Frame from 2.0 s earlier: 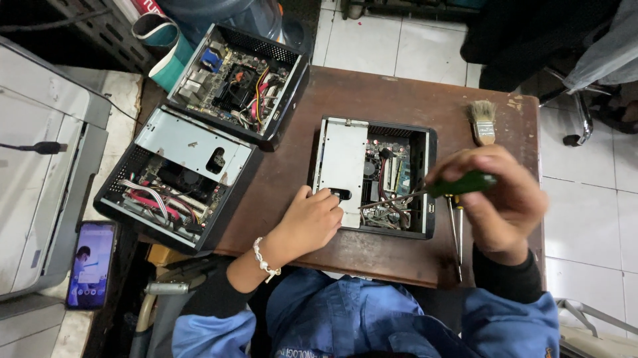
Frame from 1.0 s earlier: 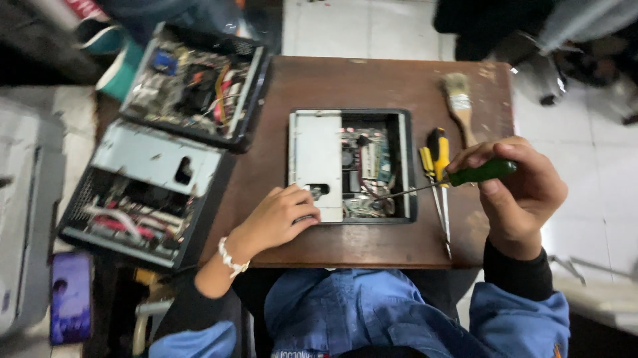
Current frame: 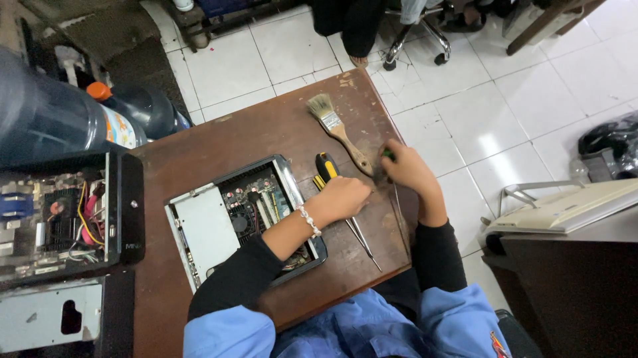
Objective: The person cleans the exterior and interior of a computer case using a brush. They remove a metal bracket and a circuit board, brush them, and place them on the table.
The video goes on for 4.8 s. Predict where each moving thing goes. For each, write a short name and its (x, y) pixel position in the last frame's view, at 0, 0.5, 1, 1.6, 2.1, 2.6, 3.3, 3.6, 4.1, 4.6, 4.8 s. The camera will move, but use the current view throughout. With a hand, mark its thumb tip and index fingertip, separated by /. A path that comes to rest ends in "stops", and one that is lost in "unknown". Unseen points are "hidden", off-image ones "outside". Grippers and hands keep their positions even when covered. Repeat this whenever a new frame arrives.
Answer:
green-handled screwdriver: (392, 174) (386, 180) (389, 181) (442, 140) (185, 153) (178, 154) (134, 196) (143, 185) (150, 185) (150, 185) (141, 183)
left hand: (365, 202)/(358, 200) (365, 205)/(360, 201) (363, 189)/(363, 186) (171, 209)/(174, 192) (181, 212)/(189, 196) (182, 215)/(191, 195) (173, 214)/(171, 192) (161, 183)/(172, 179) (166, 180)/(166, 185) (169, 175)/(166, 183) (149, 191)/(158, 183)
right hand: (383, 159)/(383, 151) (377, 167)/(373, 157) (378, 166)/(377, 153) (449, 129)/(471, 114) (183, 138)/(188, 125) (174, 138)/(177, 126) (135, 181)/(138, 175) (121, 180)/(124, 172) (122, 176)/(128, 161) (118, 172)/(122, 157) (134, 177)/(126, 179)

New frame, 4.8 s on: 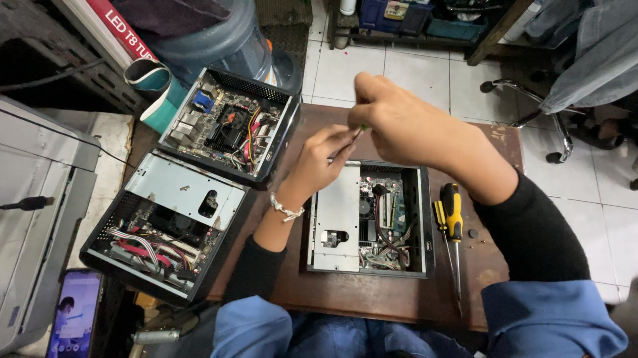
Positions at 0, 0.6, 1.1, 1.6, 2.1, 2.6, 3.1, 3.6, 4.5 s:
green-handled screwdriver: (359, 130) (364, 121) (369, 113) (458, 96) outside outside outside outside (570, 268)
left hand: (355, 139)/(362, 137) (359, 141)/(350, 137) (337, 164)/(341, 158) (355, 166)/(352, 167) (469, 229)/(468, 235) (468, 236)/(467, 244) (462, 245)/(475, 237) (485, 231)/(484, 231) (313, 171)/(313, 156)
right hand: (368, 123)/(359, 122) (346, 117)/(354, 103) (361, 118)/(348, 95) (461, 97)/(471, 66) outside outside outside outside (588, 268)/(620, 265)

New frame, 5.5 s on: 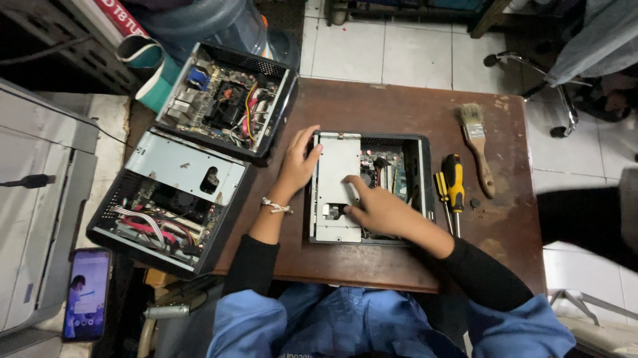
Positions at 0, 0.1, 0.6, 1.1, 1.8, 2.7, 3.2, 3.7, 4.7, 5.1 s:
wooden-handled paintbrush: (477, 146) (477, 146) (477, 146) (472, 138) (364, 221) (388, 213) (448, 157) (437, 244) (389, 186) (437, 153)
silver metal bracket with cutout: (339, 187) (338, 186) (412, 160) (332, 160) (321, 153) (302, 148) (287, 148) (355, 184) (301, 151) (379, 164)
left hand: (320, 144)/(318, 124) (320, 143)/(319, 124) (346, 158)/(329, 122) (293, 136)/(355, 115) (291, 151)/(349, 116) (256, 131)/(298, 95) (259, 158)/(284, 100) (359, 217)/(369, 155) (307, 181)/(304, 113) (394, 178)/(400, 125)
right hand: (352, 210)/(347, 180) (347, 209)/(344, 179) (409, 200)/(417, 180) (462, 142)/(483, 131) (396, 234)/(359, 205) (402, 231)/(391, 229) (450, 178)/(444, 163) (459, 247)/(438, 248) (389, 186)/(382, 185) (404, 172)/(426, 136)

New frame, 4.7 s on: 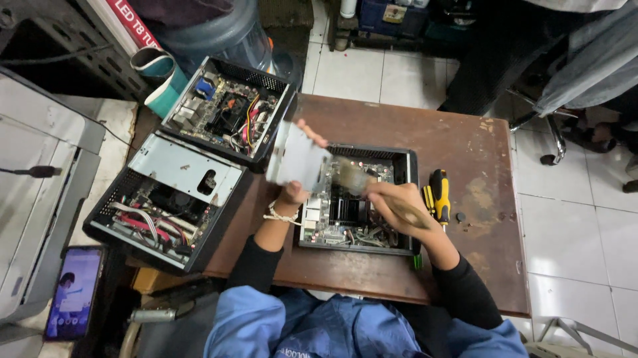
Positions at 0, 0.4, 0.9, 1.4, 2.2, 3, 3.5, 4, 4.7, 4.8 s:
wooden-handled paintbrush: (379, 196) (421, 163) (434, 147) (342, 207) (395, 206) (412, 192) (360, 202) (365, 220) (558, 158) (579, 166)
silver metal bracket with cutout: (298, 159) (369, 174) (365, 165) (355, 159) (349, 159) (345, 152) (351, 160) (345, 153) (477, 138) (507, 135)
left hand: (302, 187)/(303, 125) (384, 188)/(390, 137) (315, 149)/(333, 144) (296, 152)/(315, 153) (306, 142)/(322, 147) (287, 138)/(312, 147) (278, 146)/(317, 144) (278, 142)/(309, 143) (332, 146)/(338, 123) (302, 140)/(301, 120)
right hand: (379, 195)/(372, 195) (391, 179)/(412, 148) (424, 144)/(428, 140) (346, 212)/(338, 203) (386, 209)/(389, 206) (405, 194)/(401, 186) (350, 203)/(341, 198) (357, 218)/(357, 215) (522, 145)/(528, 162) (549, 151)/(549, 161)

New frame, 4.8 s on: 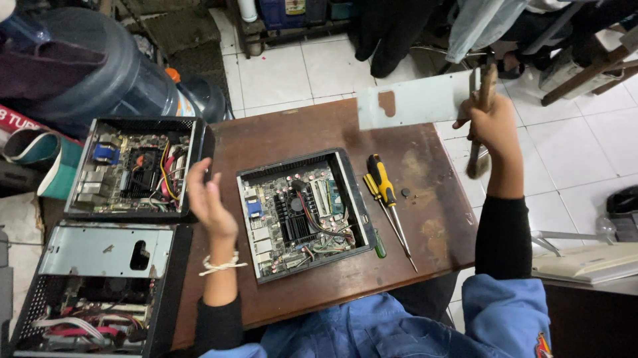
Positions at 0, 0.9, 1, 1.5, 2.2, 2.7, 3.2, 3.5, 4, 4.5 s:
wooden-handled paintbrush: (483, 114) (447, 128) (415, 163) (335, 177) (309, 172) (337, 188) (362, 176) (359, 175) (355, 170) (351, 172)
silver metal bracket with cutout: (419, 101) (384, 138) stops
blue-green RAM circuit board: hidden (327, 201) (327, 201) (327, 201) (327, 201) hidden hidden hidden hidden (319, 187)
left hand: (215, 182)/(208, 161) (229, 181)/(223, 168) (225, 183)/(221, 170) (244, 181)/(243, 167) (239, 182)/(243, 170) (238, 181)/(243, 169) (241, 182)/(244, 170) (242, 182)/(243, 169) (244, 183)/(244, 168) (272, 194)/(264, 173)
right hand: (455, 109)/(458, 117) (446, 110)/(435, 115) (400, 151)/(394, 138) (321, 181)/(329, 185) (305, 184)/(304, 183) (317, 188)/(322, 189) (341, 187)/(336, 187) (335, 192)/(335, 194) (334, 191)/(335, 194) (335, 186)/(332, 184)

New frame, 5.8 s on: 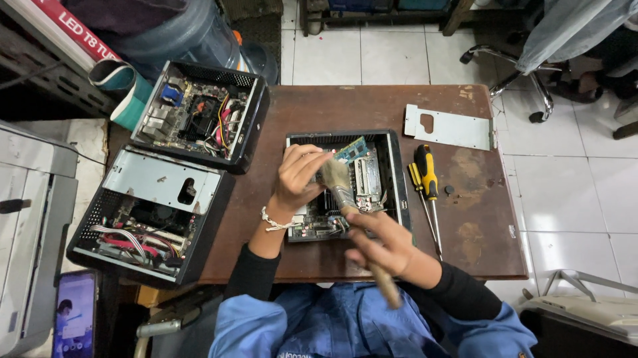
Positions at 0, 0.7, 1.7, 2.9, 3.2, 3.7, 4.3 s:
wooden-handled paintbrush: (357, 224) (369, 203) (390, 163) (430, 139) (428, 139) (427, 138) (413, 144)
blue-green RAM circuit board: (350, 152) (349, 151) (327, 145) (299, 125) (302, 127) (305, 128) (324, 141)
left hand: (339, 172)/(334, 156) (339, 172)/(330, 156) (331, 156)/(321, 139) (297, 141)/(281, 126) (299, 141)/(284, 127) (304, 143)/(288, 128) (320, 156)/(309, 141)
right hand: (351, 248)/(353, 235) (386, 222)/(378, 212) (403, 182)/(389, 170) (449, 145)/(436, 144) (446, 143)/(433, 144) (443, 144)/(429, 144) (429, 152)/(413, 147)

